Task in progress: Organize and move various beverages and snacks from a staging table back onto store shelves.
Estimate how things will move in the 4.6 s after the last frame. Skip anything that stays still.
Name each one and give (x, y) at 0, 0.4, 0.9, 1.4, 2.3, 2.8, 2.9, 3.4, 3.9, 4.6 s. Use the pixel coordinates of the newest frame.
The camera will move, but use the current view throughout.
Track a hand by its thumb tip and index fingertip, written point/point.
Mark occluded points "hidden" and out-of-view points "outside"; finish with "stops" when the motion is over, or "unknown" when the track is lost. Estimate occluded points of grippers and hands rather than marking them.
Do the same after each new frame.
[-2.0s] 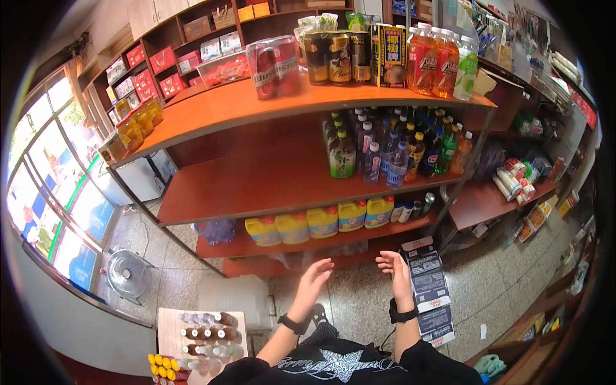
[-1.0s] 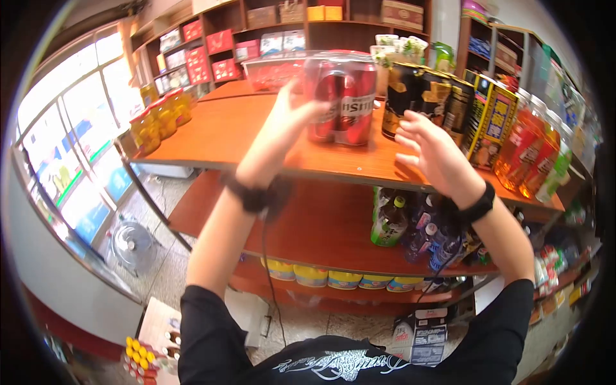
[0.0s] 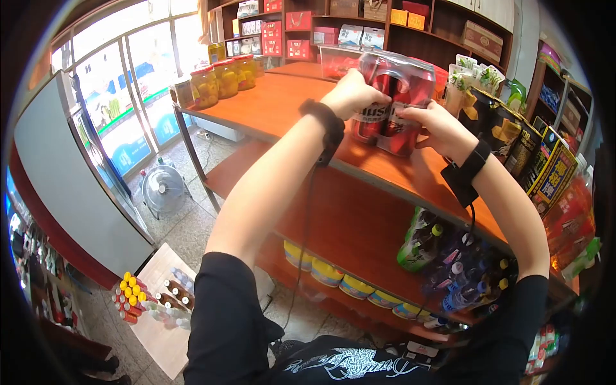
shrink-wrapped pack of red beer cans: (395, 104) (301, 87) (242, 79) (234, 79) (239, 75) stops
black and gold beer can: (501, 133) (501, 133) (501, 133) (501, 133) (501, 133) (495, 147) (497, 148) (498, 147) (490, 190) (151, 371)
left hand: (387, 100)/(372, 87) (291, 80)/(292, 70) (225, 88)/(207, 71) (220, 109)/(202, 91) (374, 67)/(372, 54) (501, 111)/(496, 119) (511, 122)/(508, 129) (513, 127)/(496, 120) (489, 272)/(475, 162) outside/(130, 368)
right hand: (400, 106)/(407, 107) (299, 90)/(309, 83) (238, 81)/(253, 75) (222, 80)/(248, 75) (384, 60)/(388, 61) (522, 129)/(522, 125) (516, 138)/(516, 133) (510, 157)/(516, 140) (495, 255)/(509, 207) (144, 384)/(143, 359)

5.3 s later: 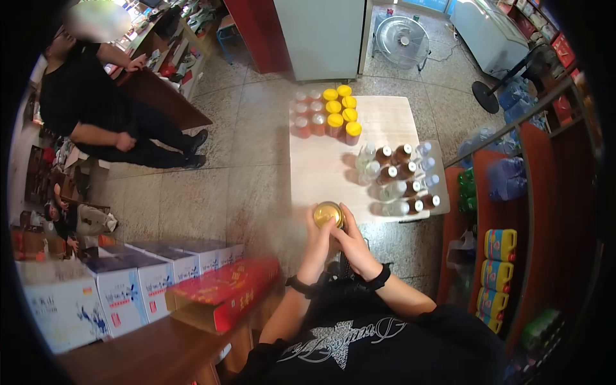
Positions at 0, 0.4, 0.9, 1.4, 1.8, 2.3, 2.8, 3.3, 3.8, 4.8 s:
black and gold beer can: (327, 217) (334, 164) (335, 139) stops
left hand: (330, 216)/(318, 200) (321, 143)/(331, 150) (321, 129)/(325, 130) (310, 152)/(318, 155) (393, 187)/(402, 188) (499, 306)/(500, 304) (529, 372)/(530, 365) unknown
right hand: (332, 224)/(339, 204) (331, 155)/(338, 160) (334, 131)/(342, 139) (352, 139)/(353, 141) (437, 208)/(429, 197) (500, 333)/(500, 319) outside unknown

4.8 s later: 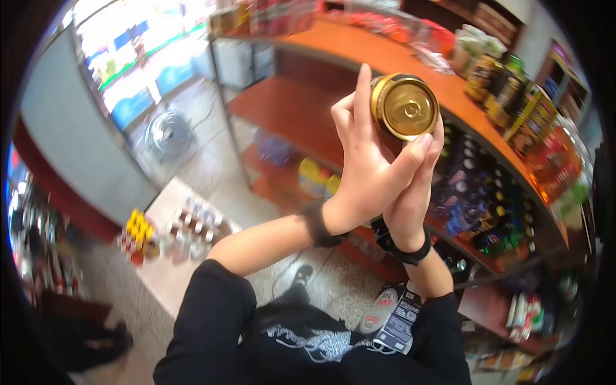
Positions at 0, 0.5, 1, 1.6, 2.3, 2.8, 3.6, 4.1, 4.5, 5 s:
black and gold beer can: (402, 108) (198, 263) (146, 274) (148, 265) (143, 257) stops
left hand: (420, 137)/(364, 72) (192, 264)/(181, 261) (135, 270)/(137, 270) (138, 261)/(140, 263) (134, 254)/(139, 259) (141, 252)/(141, 252) (300, 248)/(305, 226) (439, 205)/(449, 180) (509, 73)/(507, 92) (529, 66)/(521, 83)
right hand: (439, 145)/(431, 105) (197, 267)/(197, 246) (134, 269)/(140, 260) (139, 260)/(146, 261) (141, 245)/(147, 253) (130, 220)/(131, 225) (373, 273)/(379, 259) (466, 248)/(495, 229) (554, 126)/(531, 120) (540, 92)/(525, 97)

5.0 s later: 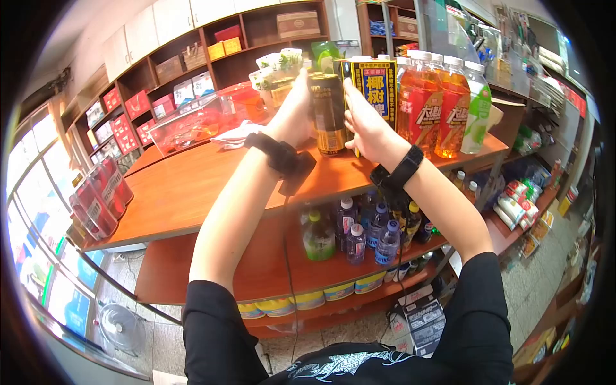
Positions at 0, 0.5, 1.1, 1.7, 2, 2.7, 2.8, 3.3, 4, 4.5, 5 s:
black and gold beer can: (328, 115) (330, 116) (257, 311) hidden hidden hidden outside outside outside outside outside
left hand: (311, 56)/(326, 81) (324, 92)/(316, 91) (302, 365)/(200, 341) unknown
right hand: (349, 72)/(342, 90) (368, 107)/(341, 102) (302, 369)/(266, 285) unknown

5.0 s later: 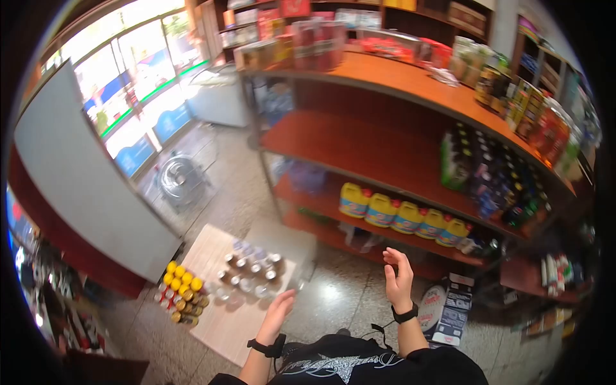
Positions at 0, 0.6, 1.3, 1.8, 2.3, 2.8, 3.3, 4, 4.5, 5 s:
black and gold beer can: (487, 87) (487, 87) (487, 87) (482, 83) (489, 87) (482, 75) (279, 277) (233, 327) (205, 327) (213, 339)
left hand: (290, 296)/(293, 289) (411, 244)/(412, 233) (482, 55)/(485, 63) (495, 70)/(487, 67) (494, 76)/(492, 77) (500, 66)/(461, 59) (275, 283)/(253, 275) (225, 329)/(216, 326) (193, 329)/(192, 325) (198, 337)/(206, 333)
right hand: (389, 267)/(391, 252) (489, 269)/(492, 258) (521, 78)/(509, 81) (492, 59)/(486, 66) (504, 76)/(490, 72) (507, 74)/(484, 66) (327, 285)/(276, 274) (228, 315)/(223, 312) (198, 322)/(202, 316) (201, 334)/(208, 332)

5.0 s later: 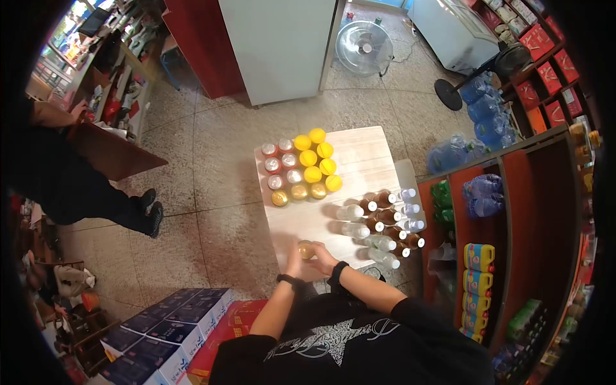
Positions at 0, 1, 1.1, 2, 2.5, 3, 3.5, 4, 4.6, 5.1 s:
black and gold beer can: (306, 250) (284, 217) stops
left hand: (295, 237)/(305, 239) (273, 227)/(275, 229) (295, 247)/(297, 250) (473, 347)/(472, 340) (487, 346)/(487, 339) unknown
right hand: (307, 244)/(309, 239) (330, 216)/(324, 218) (362, 224)/(352, 217) outside/(469, 382) outside unknown

